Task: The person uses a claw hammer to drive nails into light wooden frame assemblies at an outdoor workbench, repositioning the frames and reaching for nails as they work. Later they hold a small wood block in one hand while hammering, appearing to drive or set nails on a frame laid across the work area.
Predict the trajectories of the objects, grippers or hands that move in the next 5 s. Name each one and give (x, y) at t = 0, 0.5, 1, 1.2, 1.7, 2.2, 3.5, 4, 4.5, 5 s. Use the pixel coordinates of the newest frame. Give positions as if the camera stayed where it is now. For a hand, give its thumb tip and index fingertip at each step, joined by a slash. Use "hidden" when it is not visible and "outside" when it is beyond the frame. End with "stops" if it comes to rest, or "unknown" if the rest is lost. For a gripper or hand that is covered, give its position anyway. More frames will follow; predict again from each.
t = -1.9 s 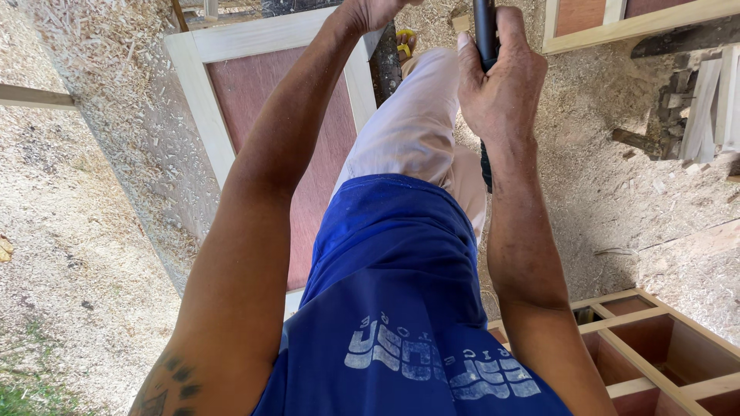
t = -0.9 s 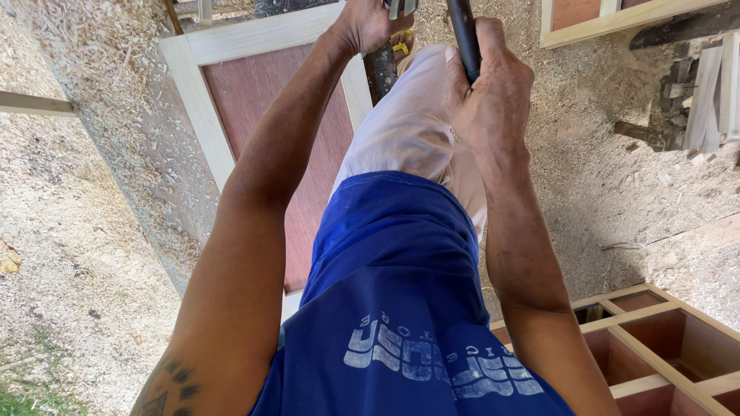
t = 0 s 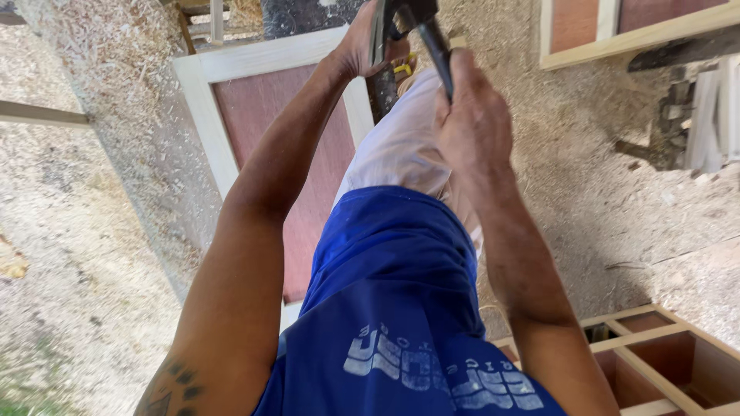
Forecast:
black-handled claw hammer: (445, 69) (446, 71) (510, 74) (502, 81) (496, 86) (487, 83) (482, 70) (481, 62) (488, 57) (458, 55)
chisel with black-wrapped wooden handle: hidden hidden hidden (408, 20) (404, 27) (399, 25) (402, 26) (399, 24) (403, 22) (389, 25)
left hand: (404, 49)/(408, 21) (403, 46)/(414, 15) (438, 26)/(428, 18) (426, 39)/(415, 28) (422, 44)/(412, 37) (419, 42)/(409, 29) (414, 48)/(408, 42) (412, 49)/(399, 45) (414, 48)/(402, 46) (418, 51)/(410, 27)
right hand: (443, 87)/(458, 60) (441, 89)/(459, 61) (496, 64)/(513, 60) (488, 73)/(506, 63) (479, 79)/(495, 72) (475, 79)/(488, 69) (475, 70)/(490, 53) (474, 66)/(489, 47) (485, 61)/(505, 37) (468, 66)/(487, 42)

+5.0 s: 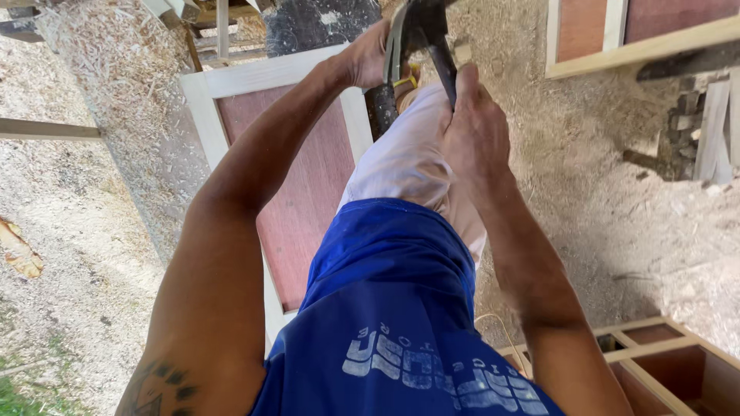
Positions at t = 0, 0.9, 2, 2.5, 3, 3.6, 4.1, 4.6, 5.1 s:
black-handled claw hammer: (449, 83) (440, 85) (443, 93) (485, 107) (485, 109) (473, 97) (507, 81) (492, 85) (510, 82)
chisel with black-wrapped wooden handle: (386, 49) (383, 37) hidden (395, 28) (403, 28) (402, 39) (403, 27) (402, 37) (406, 36)
left hand: (414, 73)/(406, 50) (403, 73)/(406, 46) (405, 66)/(409, 44) (405, 50)/(405, 42) (411, 51)/(405, 46) (411, 63)/(402, 64) (411, 52)/(409, 44) (411, 58)/(416, 43) (415, 56)/(412, 47)
right hand: (459, 93)/(475, 71) (443, 99)/(464, 71) (442, 103)/(456, 87) (474, 110)/(488, 102) (476, 111)/(490, 104) (461, 102)/(478, 88) (495, 82)/(511, 68) (474, 86)/(493, 72) (499, 81)/(515, 66)

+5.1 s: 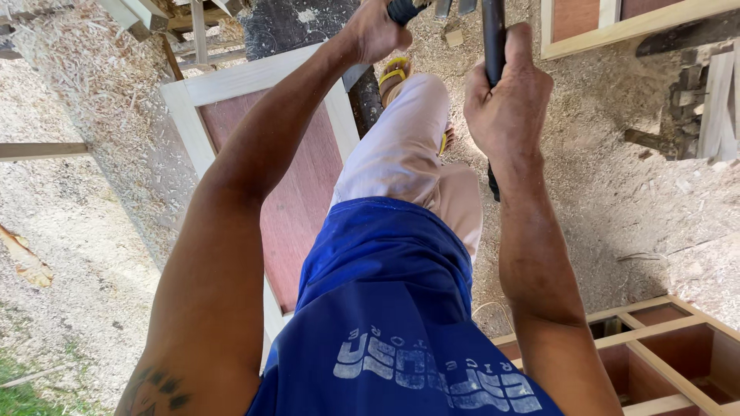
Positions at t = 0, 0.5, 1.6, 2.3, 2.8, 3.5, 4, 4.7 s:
black-handled claw hammer: (495, 62) (457, 78) (491, 74) (458, 76) (443, 76) (459, 80) (459, 86) (443, 86)
chisel with black-wrapped wooden handle: (390, 21) (391, 27) (395, 16) (395, 30) (375, 34) (375, 44) (367, 33) (367, 46)
left hand: (401, 42)/(397, 33) (414, 44)/(408, 40) (403, 40)/(400, 31) (403, 53)/(398, 47) (401, 61)/(384, 53) (394, 68)/(379, 63) (381, 53)/(380, 35) (395, 72)/(374, 67)
right hand: (483, 62)/(498, 45) (456, 88)/(473, 65) (481, 71)/(495, 56) (459, 88)/(482, 57) (441, 91)/(458, 67) (448, 89)/(465, 72) (449, 92)/(463, 82) (440, 98)/(455, 82)

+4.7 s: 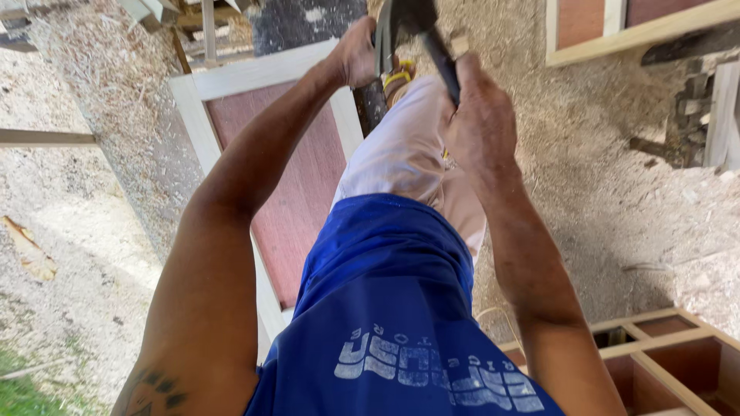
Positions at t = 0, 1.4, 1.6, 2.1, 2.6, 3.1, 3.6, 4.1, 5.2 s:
black-handled claw hammer: (450, 79) (466, 100) (449, 101) (410, 102) (414, 92) (411, 106) (533, 109) (728, 225) (387, 311)
chisel with black-wrapped wooden handle: (375, 40) (337, 55) (331, 59) (332, 52) (322, 25) (350, 14) (544, 5) outside (483, 287)
left hand: (402, 67)/(381, 62) (364, 92)/(364, 62) (361, 91)/(358, 63) (360, 89)/(358, 70) (359, 16)/(342, 14) (370, 25)/(356, 29) (574, 23)/(552, 34) outside (464, 313)/(458, 293)
right hand: (446, 91)/(462, 74) (457, 111)/(468, 106) (440, 111)/(451, 106) (390, 102)/(398, 101) (395, 95)/(404, 92) (393, 109)/(402, 106) (514, 106)/(522, 107) (721, 208)/(720, 217) (402, 298)/(396, 310)

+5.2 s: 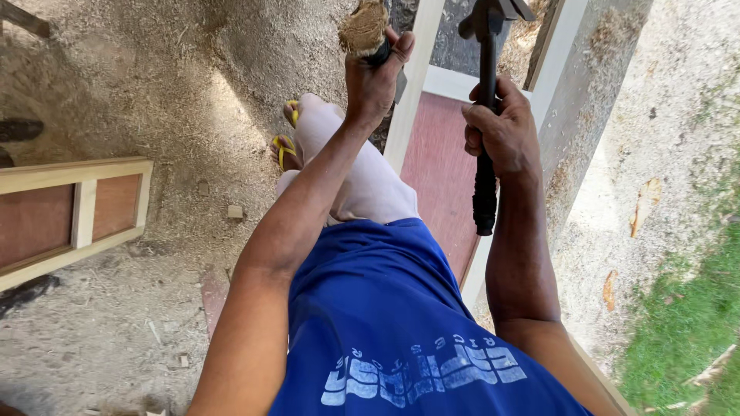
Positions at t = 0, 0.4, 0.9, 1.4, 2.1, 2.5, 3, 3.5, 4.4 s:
black-handled claw hammer: (487, 106) (504, 127) (504, 105) (504, 115) (495, 117) (491, 119) stops
chisel with black-wrapped wooden handle: (376, 51) (392, 60) (391, 52) (369, 67) (375, 69) (376, 70) (378, 73) stops
left hand: (411, 37)/(402, 56) (422, 47)/(408, 68) (426, 50)/(418, 53) (399, 49)/(391, 65) (405, 50)/(398, 69) (405, 52)/(400, 70) (407, 54)/(403, 72) (410, 52)/(406, 73) (412, 54)/(409, 73)
right hand: (466, 108)/(478, 99) (484, 129)/(493, 124) (484, 112)/(493, 108) (484, 122)/(492, 117) (475, 125)/(484, 115) (473, 127)/(480, 118) stops

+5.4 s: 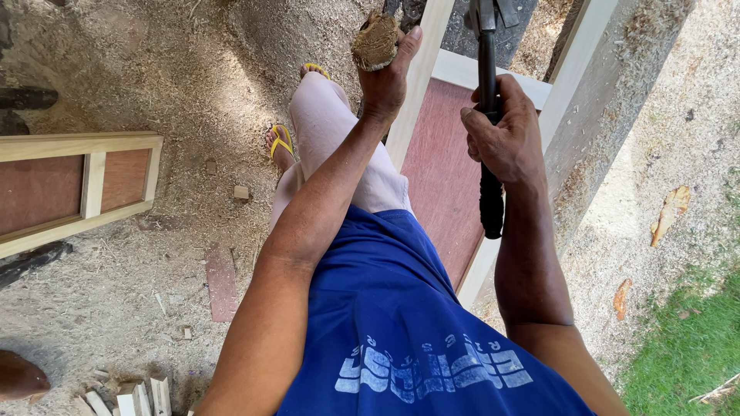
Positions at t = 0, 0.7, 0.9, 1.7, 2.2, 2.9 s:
black-handled claw hammer: (489, 98) (502, 68) (495, 70) (465, 65) (484, 51) (522, 65)
chisel with black-wrapped wooden handle: (379, 50) (384, 36) (385, 37) (395, 45) (418, 35) (382, 29)
left hand: (415, 31)/(408, 62) (414, 23)/(414, 38) (409, 26)/(415, 31) (434, 35)/(431, 26) (443, 40)/(433, 48) (418, 27)/(406, 44)
right hand: (468, 111)/(478, 100) (488, 80)/(500, 76) (482, 83)/(494, 80) (475, 79)/(482, 75) (494, 74)/(502, 72) (521, 84)/(530, 85)

